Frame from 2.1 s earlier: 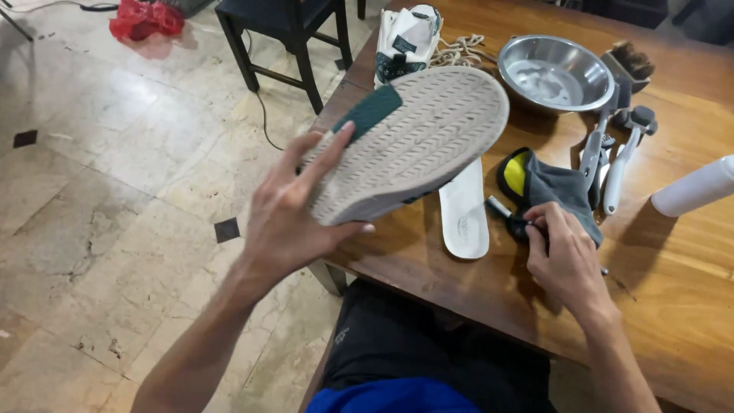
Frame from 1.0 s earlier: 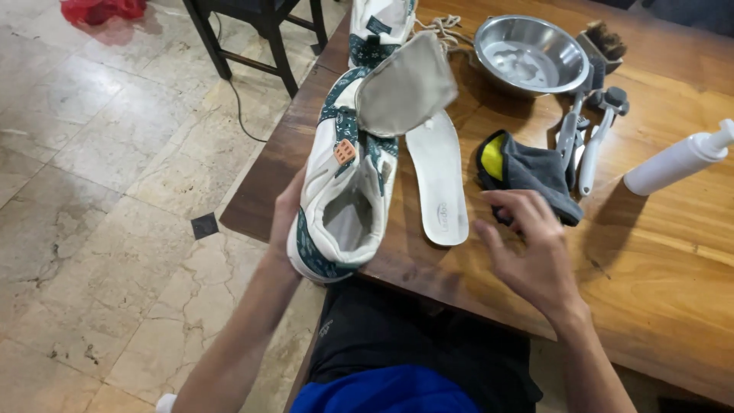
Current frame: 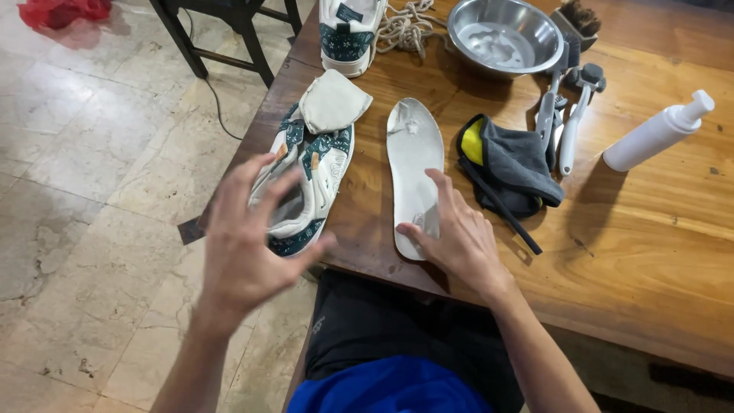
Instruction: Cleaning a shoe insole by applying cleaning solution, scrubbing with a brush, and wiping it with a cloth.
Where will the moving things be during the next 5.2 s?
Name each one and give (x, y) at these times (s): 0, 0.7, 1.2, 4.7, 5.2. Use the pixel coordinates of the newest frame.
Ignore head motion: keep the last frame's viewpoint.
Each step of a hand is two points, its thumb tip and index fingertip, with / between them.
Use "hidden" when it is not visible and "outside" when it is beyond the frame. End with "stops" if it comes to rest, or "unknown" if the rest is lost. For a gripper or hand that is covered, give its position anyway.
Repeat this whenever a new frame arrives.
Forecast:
white and green sneaker: (307, 166) (213, 109) (163, 100) (329, 104) (329, 104)
white insole: (415, 178) (308, 288) (341, 388) (472, 132) (472, 132)
left hand: (321, 235)/(294, 175) (187, 133)/(151, 129) (125, 117)/(53, 76) unknown
right hand: (400, 226)/(430, 175) (400, 334)/(386, 316) (301, 409)/(280, 399) unknown

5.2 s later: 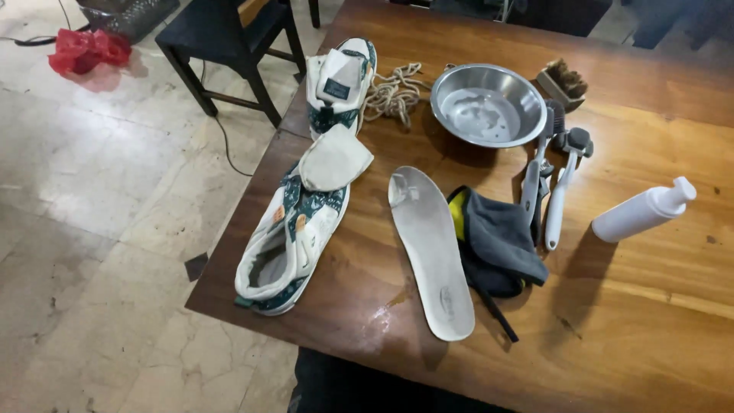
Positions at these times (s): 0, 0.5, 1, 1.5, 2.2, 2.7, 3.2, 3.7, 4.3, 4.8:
white insole: (432, 252) (432, 252) (416, 238) (406, 247) (404, 242) (404, 242) (404, 242) (404, 242) (413, 242) (449, 302)
white pump bottle: (640, 212) (640, 212) (640, 212) (640, 212) (649, 214) (430, 287) (432, 284) (595, 243) (679, 236) (645, 253)
grey and yellow cloth: (497, 239) (497, 239) (497, 239) (511, 217) stops
thin black brush: (489, 301) (489, 301) (489, 301) (490, 241) (491, 249) stops

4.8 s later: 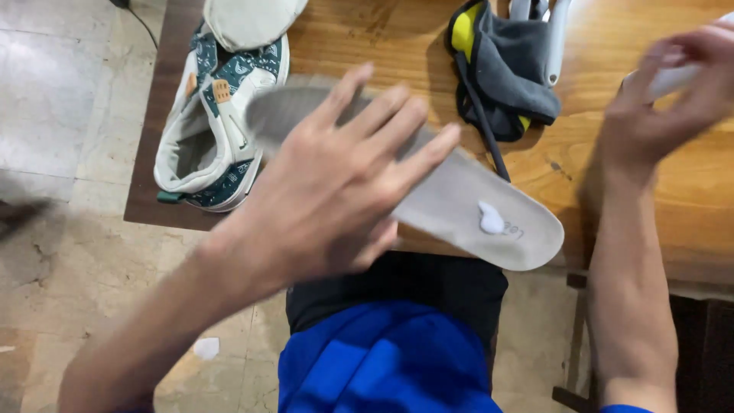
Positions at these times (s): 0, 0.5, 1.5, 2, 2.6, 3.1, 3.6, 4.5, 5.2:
white insole: (419, 184) (345, 192) (364, 211) (363, 211) (366, 213) (364, 212) (366, 218) (366, 214) (379, 215)
white pump bottle: (677, 75) (697, 54) stops
white-handled scrub brush with wide grey head: (559, 23) (537, 71) (497, 163) (516, 158) (469, 160) (478, 146) (516, 148) (516, 144) (482, 153)
left hand: (394, 224)/(450, 123) (358, 223)/(320, 160) (384, 251)/(341, 191) (385, 251)/(341, 189) (387, 249)/(342, 191) (388, 249)/(339, 190) (387, 250)/(342, 190) (390, 246)/(344, 187) (384, 232)/(343, 189)

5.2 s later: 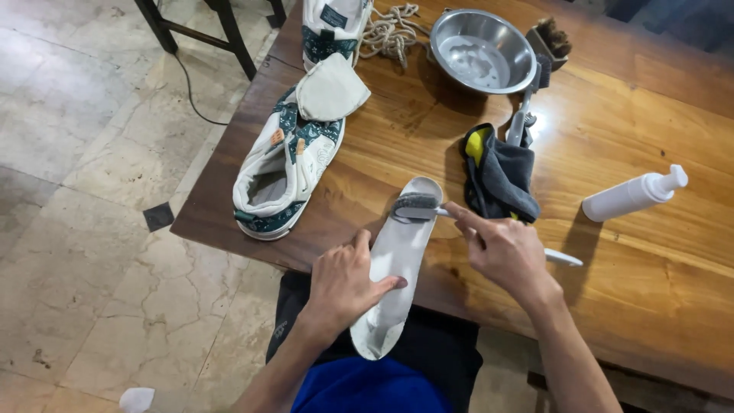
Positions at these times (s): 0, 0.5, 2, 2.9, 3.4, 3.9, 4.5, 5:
white-handled scrub brush with wide grey head: (487, 231) (472, 234) (498, 221) (488, 232) (528, 212) (526, 205) (531, 183) (532, 175)
left hand: (397, 283)/(367, 241) (389, 256)/(369, 241) (391, 261)/(378, 220) (393, 261)/(381, 220) stops
right hand: (463, 228)/(444, 209) (448, 235)/(431, 215) (462, 221)/(449, 210) (463, 232)/(450, 223) (490, 213)/(476, 198) (498, 209)/(470, 199) (506, 190)/(476, 185) (500, 188)/(479, 178)

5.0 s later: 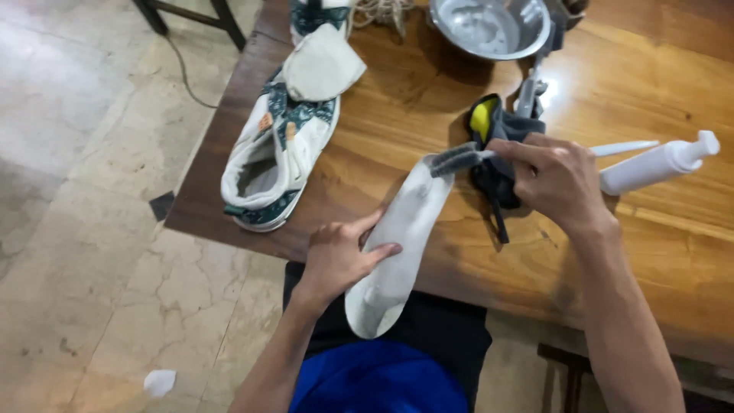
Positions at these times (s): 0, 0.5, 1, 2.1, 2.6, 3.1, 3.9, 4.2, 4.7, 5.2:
white-handled scrub brush with wide grey head: (542, 154) (497, 177) (534, 148) (489, 127) (477, 154) (453, 176) (578, 51) (580, 18) (585, 7) (625, 35)
right hand: (508, 169)/(486, 159) (483, 187)/(460, 189) (484, 164)/(474, 149) (431, 179)/(438, 158) (435, 210)/(434, 181) (425, 204)/(434, 189) (496, 72)/(509, 52) outside outside (547, 10)/(565, 10)

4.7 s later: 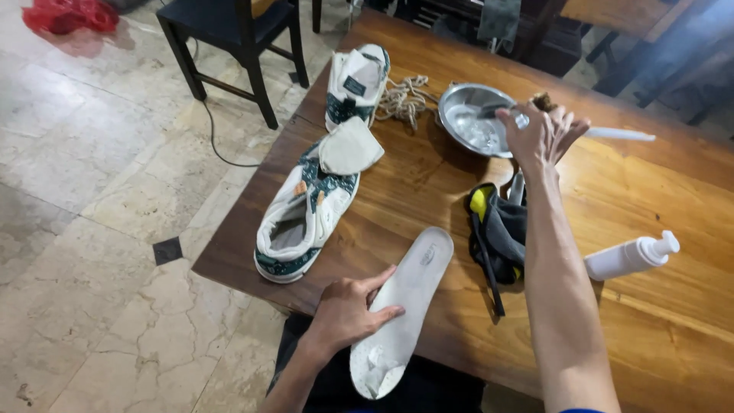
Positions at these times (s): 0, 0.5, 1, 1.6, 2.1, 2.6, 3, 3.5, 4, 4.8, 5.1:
white-handled scrub brush with wide grey head: (564, 126) (597, 152) (631, 217) (505, 226) (482, 243) (491, 249) (506, 221) (466, 242) (491, 253) (519, 219) (525, 211)
left hand: (401, 312)/(394, 267) (396, 307)/(395, 267) (397, 308)/(395, 270) (397, 313)/(393, 276) (396, 313)/(394, 274) (394, 313)/(394, 273) (396, 311)/(393, 274) (396, 311)/(393, 275) (394, 311)/(395, 275) (398, 310)/(392, 280) (401, 308)/(391, 283)
right hand: (498, 110)/(512, 110) (534, 127)/(548, 127) (528, 209)/(548, 201) (448, 252)/(452, 237) (447, 274)/(447, 252) (454, 274)/(457, 254) (450, 251)/(453, 238) (433, 268)/(432, 248) (452, 276)/(458, 260) (452, 236)/(461, 224) (452, 231)/(462, 219)

